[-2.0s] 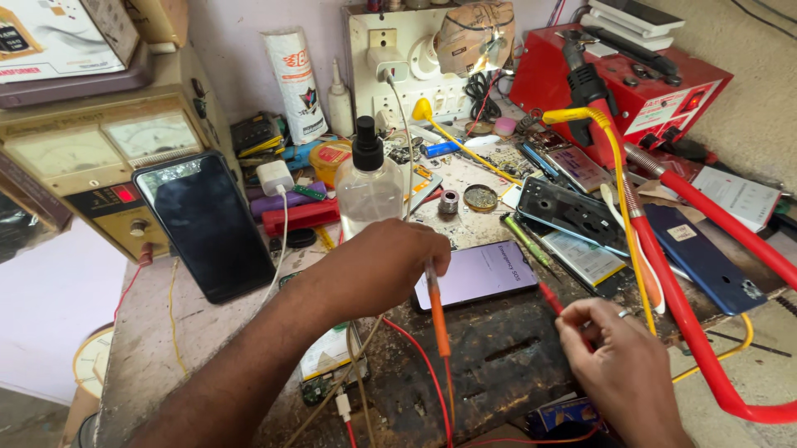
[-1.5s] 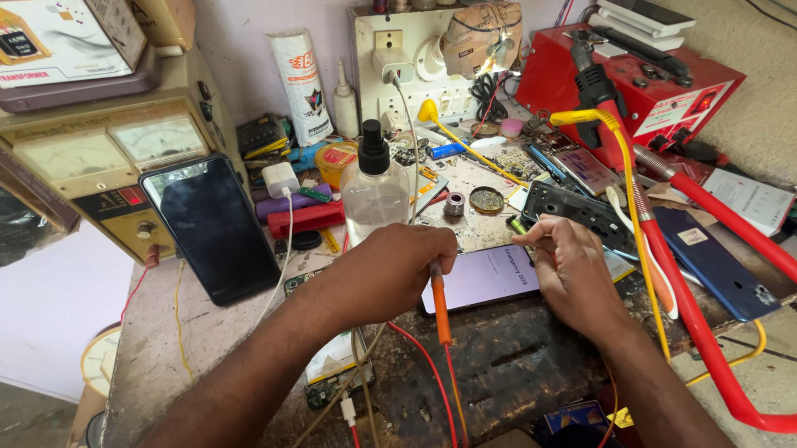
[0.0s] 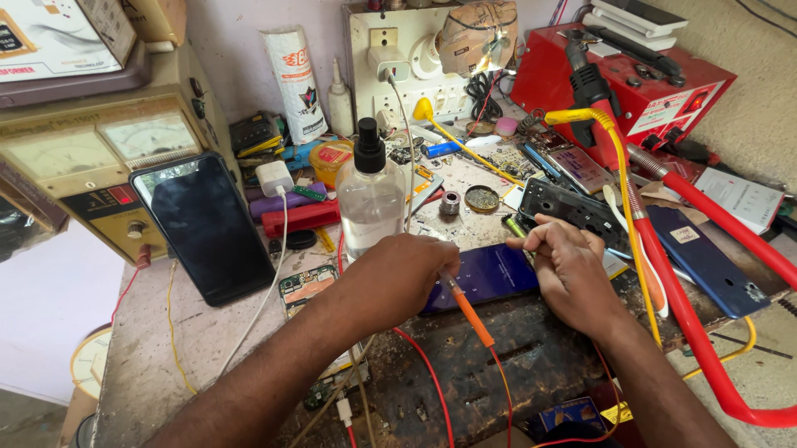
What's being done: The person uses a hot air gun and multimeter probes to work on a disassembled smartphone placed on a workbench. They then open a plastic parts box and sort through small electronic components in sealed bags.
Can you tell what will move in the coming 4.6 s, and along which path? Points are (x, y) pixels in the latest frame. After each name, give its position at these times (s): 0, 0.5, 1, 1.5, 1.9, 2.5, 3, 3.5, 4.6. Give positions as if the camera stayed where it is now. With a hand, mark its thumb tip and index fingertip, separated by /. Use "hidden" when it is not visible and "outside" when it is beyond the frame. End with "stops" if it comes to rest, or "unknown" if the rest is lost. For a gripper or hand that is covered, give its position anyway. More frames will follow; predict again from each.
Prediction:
orange-handled test probe: (470, 311) (483, 306) (528, 312) (526, 142) (503, 193) stops
red test probe: hidden (552, 258) (569, 262) (591, 267) (614, 272) (614, 272) (614, 272) (614, 272) hidden
left hand: (431, 278)/(443, 275) (442, 275)/(451, 266) (482, 290)/(482, 265) (487, 293)/(473, 248) (500, 295)/(490, 250) (663, 230)/(667, 165) outside outside (479, 352)/(432, 257)
right hand: (538, 256)/(531, 247) (555, 278)/(569, 274) (506, 325)/(495, 296) (528, 170)/(509, 149) (579, 202)/(590, 175) outside outside unknown

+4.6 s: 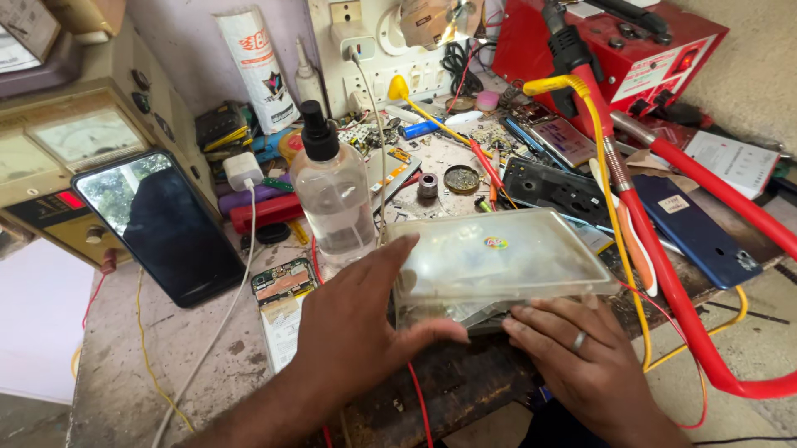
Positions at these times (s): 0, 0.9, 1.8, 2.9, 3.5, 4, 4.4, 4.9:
clear plastic hinged parts box: (501, 274) (485, 220) (466, 222) stops
tan component packet with green labels: hidden hidden hidden (524, 201) (492, 238) (486, 231) (473, 242) (479, 228)
bunch of clear component bags: hidden (496, 262) (496, 262) (499, 263) (472, 276) (472, 276) (478, 275) (472, 267)
left hand: (459, 336)/(405, 238) (461, 245)/(441, 188) (456, 271)/(463, 222) (445, 248)/(461, 218) (456, 246)/(472, 230) (481, 274)/(468, 207) (448, 255)/(462, 231) (472, 273)/(475, 212)
right hand: (523, 344)/(512, 320) (569, 279)/(569, 255) (537, 255)/(540, 235) (565, 200)/(567, 188) (523, 248)/(536, 258) (522, 241)/(516, 228) (515, 257)/(509, 233) (501, 258)/(498, 234)

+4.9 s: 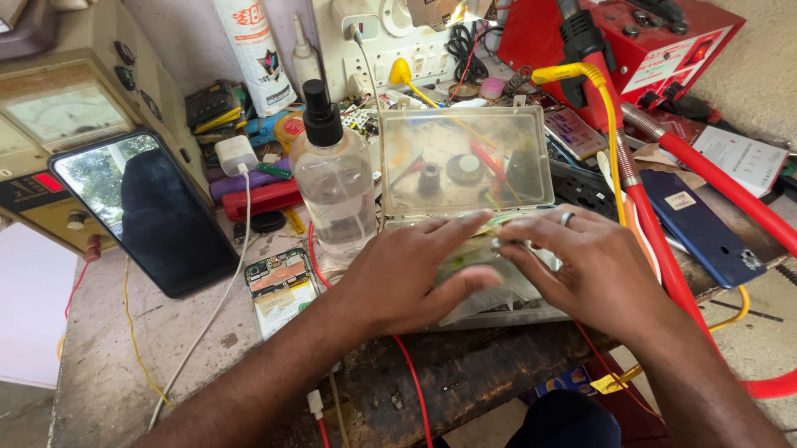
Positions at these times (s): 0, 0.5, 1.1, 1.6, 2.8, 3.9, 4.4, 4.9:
tan component packet with blue labels: hidden (510, 267) (510, 267) (510, 267) (510, 267) (530, 273) (573, 238) (582, 243)
bunch of clear component bags: (488, 271) (503, 259) (508, 253) (496, 245) (487, 230) (496, 223) stops
left hand: (480, 274)/(484, 210) (446, 249)/(471, 182) (433, 244)/(492, 180) (436, 238)/(465, 169) (479, 279)/(474, 205) (461, 244)/(464, 212) stops
right hand: (509, 258)/(507, 234) (578, 254)/(588, 230) (602, 238)/(610, 232) (517, 309)/(518, 264) (514, 255)/(508, 240) (545, 304)/(542, 250) (582, 275)/(607, 225) (603, 271)/(622, 232)

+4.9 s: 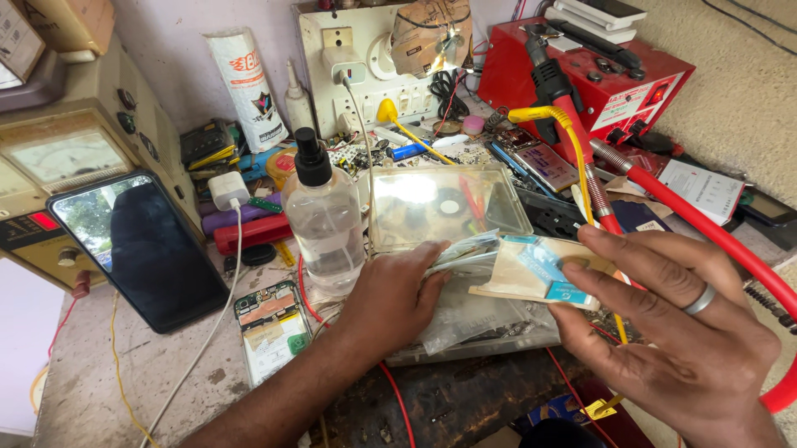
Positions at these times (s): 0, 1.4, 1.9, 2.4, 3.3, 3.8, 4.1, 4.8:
tan component packet with blue labels: (538, 271) (534, 263) (477, 308) (485, 307) (445, 231) (451, 234) (456, 239) (487, 286)
bunch of clear component bags: (466, 253) (461, 252) (468, 253) (472, 254) (479, 225) (488, 234) (499, 244) (504, 276)
left hand: (446, 275)/(448, 245) (445, 274)/(443, 241) (444, 274)/(438, 236) (442, 260)/(425, 232) (439, 252)/(425, 226) (443, 256)/(431, 221) (447, 262)/(440, 228) (461, 300)/(470, 263)
right hand: (564, 296)/(575, 260) (560, 291)/(566, 272) (507, 342)/(493, 304) (520, 336)/(513, 306) (500, 349)/(476, 310) (532, 271)/(528, 250) (524, 271)/(524, 256) (510, 323)/(540, 236)

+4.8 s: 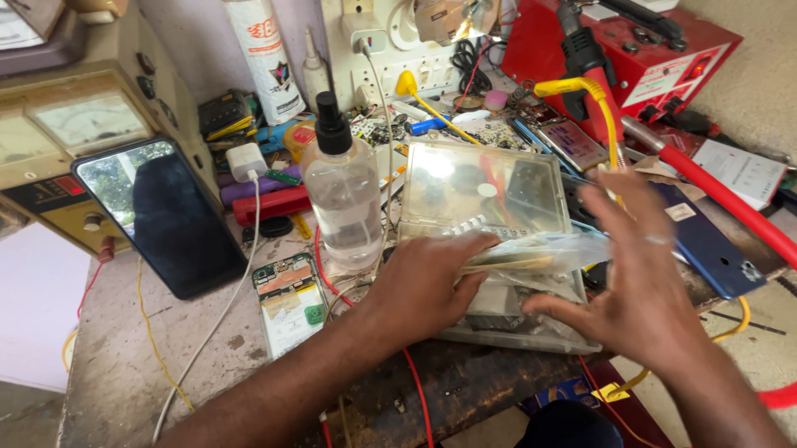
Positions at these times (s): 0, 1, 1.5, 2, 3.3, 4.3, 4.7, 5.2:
tan component packet with green labels: hidden (471, 214) (469, 220) (542, 196) (528, 293) (527, 303) stops
tan component packet with blue labels: (511, 264) (441, 241) hidden hidden hidden hidden hidden hidden
bunch of clear component bags: (529, 254) (463, 234) (448, 206) (453, 205) (406, 125) (440, 92) (429, 89) (428, 98)
small white packet with dark parts: hidden hidden hidden hidden (453, 147) (488, 111) (477, 110) (473, 116)
left hand: (483, 277)/(494, 239) (488, 242)/(504, 229) (467, 243)/(477, 219) (472, 242)/(466, 213) (436, 176)/(408, 135) (464, 146)/(444, 105) (456, 139)/(436, 101) (457, 147)/(443, 115)
right hand: (533, 301)/(571, 213) (502, 280)/(501, 226) (499, 247)/(507, 206) (546, 212)/(538, 187) (538, 278)/(531, 263) (515, 266)/(497, 231) (525, 215)/(537, 208) (527, 326)/(521, 274)

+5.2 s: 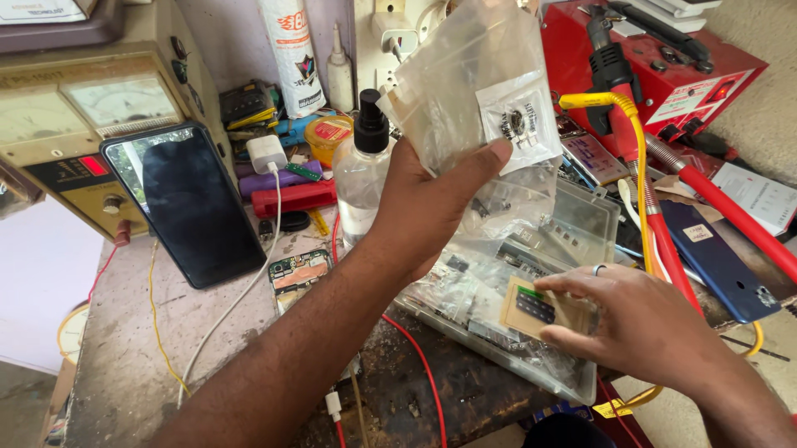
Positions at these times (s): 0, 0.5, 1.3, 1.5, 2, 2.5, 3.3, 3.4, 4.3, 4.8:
bunch of clear component bags: (473, 100) (475, 103) (480, 105) (479, 105) (481, 110) (487, 119) (486, 116) (487, 113) (494, 127) (513, 165)
white component packet with green label: hidden hidden (485, 293) (485, 293) (520, 267) (561, 233) stops
small white packet with dark parts: (518, 122) (520, 124) (527, 126) (523, 130) (522, 128) (529, 139) (528, 136) (528, 136) (532, 149) (546, 201)
clear zip bag of metal parts: (461, 289) (461, 289) (542, 223) (532, 219) hidden hidden hidden hidden hidden hidden
left hand: (500, 151)/(484, 118) (500, 153)/(487, 120) (505, 157)/(491, 123) (505, 158)/(491, 124) (501, 157)/(488, 126) (508, 165)/(499, 136) (506, 165)/(482, 130) (507, 165)/(487, 130) (512, 173)/(502, 146) (527, 219)/(523, 185)
right hand: (547, 338)/(542, 285) (538, 222)/(548, 201) (562, 200)/(564, 181) (550, 221)/(561, 200) (527, 248)/(531, 237) (510, 339)/(478, 316) (530, 321)/(524, 281) (526, 339)/(519, 294) (505, 301)/(483, 284) (563, 234)/(585, 196)

